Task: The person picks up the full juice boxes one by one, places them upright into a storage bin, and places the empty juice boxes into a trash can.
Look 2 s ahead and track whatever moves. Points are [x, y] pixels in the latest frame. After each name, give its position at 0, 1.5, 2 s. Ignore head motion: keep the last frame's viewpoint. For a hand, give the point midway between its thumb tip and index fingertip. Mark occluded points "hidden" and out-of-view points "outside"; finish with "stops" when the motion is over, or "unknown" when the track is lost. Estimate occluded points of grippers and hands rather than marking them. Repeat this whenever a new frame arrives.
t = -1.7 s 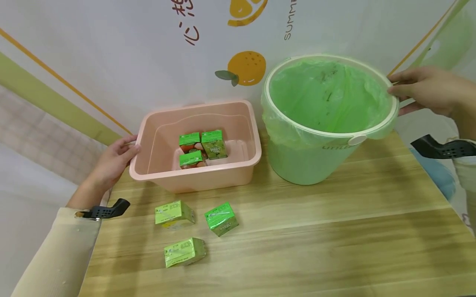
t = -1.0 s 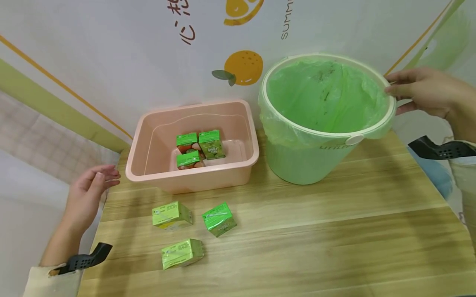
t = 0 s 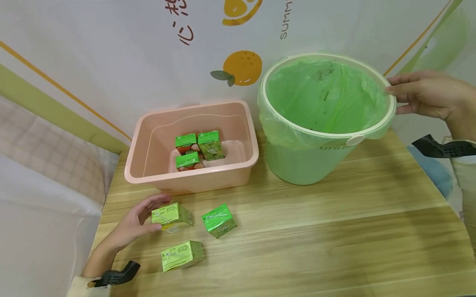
yellow-green lemon juice box: [171, 217] [160, 214] hidden

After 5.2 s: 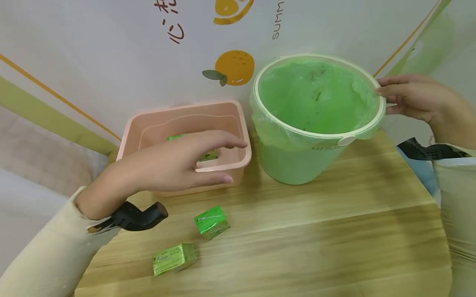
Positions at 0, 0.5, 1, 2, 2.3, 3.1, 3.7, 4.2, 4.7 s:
yellow-green lemon juice box: [175, 259] [175, 259] [175, 259] [175, 259] [175, 259] [182, 262] [178, 260] [161, 245] [163, 217]
left hand: [238, 163] [176, 196] [145, 227] [160, 265] [168, 262] [183, 258] [179, 258] [160, 242] [162, 215]

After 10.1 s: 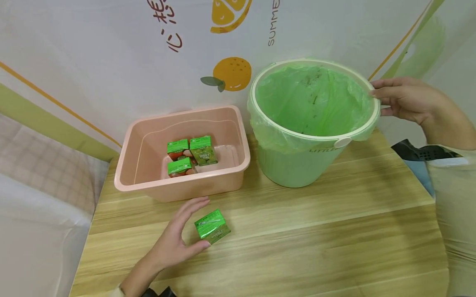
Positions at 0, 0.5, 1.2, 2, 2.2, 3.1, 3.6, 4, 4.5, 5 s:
bright green grape juice box: [213, 227] [213, 227] [213, 227] [212, 224] [212, 222] [215, 186] [235, 157] [254, 122] [301, 82] hidden
left hand: [206, 225] [214, 224] [215, 224] [215, 221] [215, 218] [220, 179] [242, 144] [261, 106] [308, 64] unknown

